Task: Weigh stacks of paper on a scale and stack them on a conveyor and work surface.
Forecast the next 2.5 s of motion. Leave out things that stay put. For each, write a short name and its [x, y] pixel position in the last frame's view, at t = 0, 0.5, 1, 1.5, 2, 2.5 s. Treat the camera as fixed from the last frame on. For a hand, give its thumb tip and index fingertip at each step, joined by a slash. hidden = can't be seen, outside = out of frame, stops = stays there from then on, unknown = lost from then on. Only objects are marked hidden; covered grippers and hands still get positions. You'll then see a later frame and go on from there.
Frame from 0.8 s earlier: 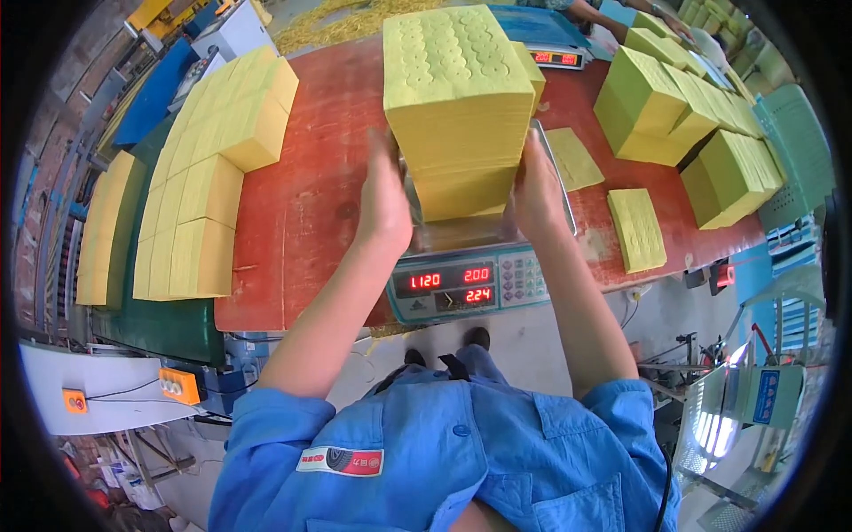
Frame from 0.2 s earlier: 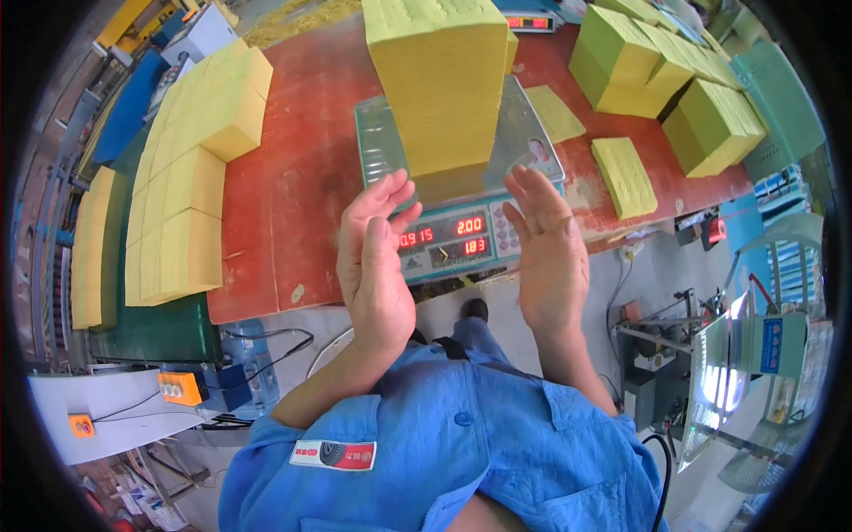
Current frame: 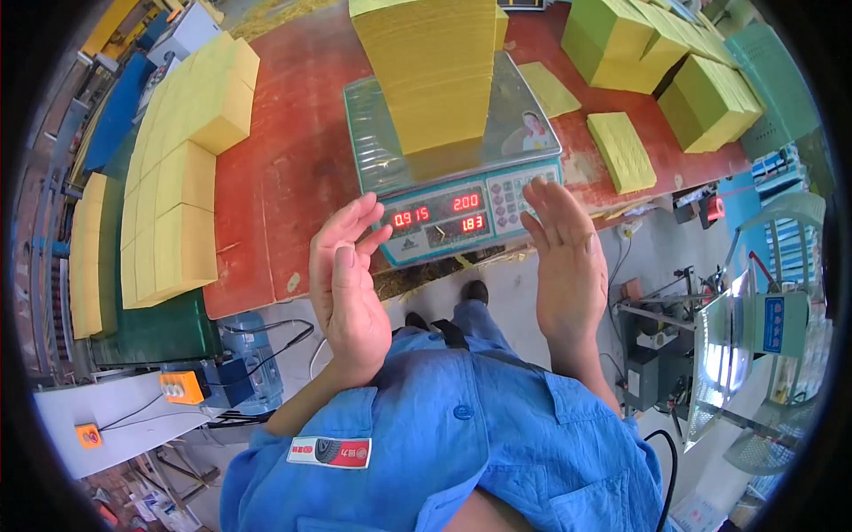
left hand: [341, 250]/[359, 202] [382, 260]/[400, 223] [394, 199]/[415, 172] [378, 34]/[377, 8] [379, 31]/[376, 10] [387, 37]/[380, 15]
right hand: [591, 237]/[554, 184] [582, 248]/[555, 210] [557, 196]/[530, 157] [492, 12]/outside outside [513, 2]/outside

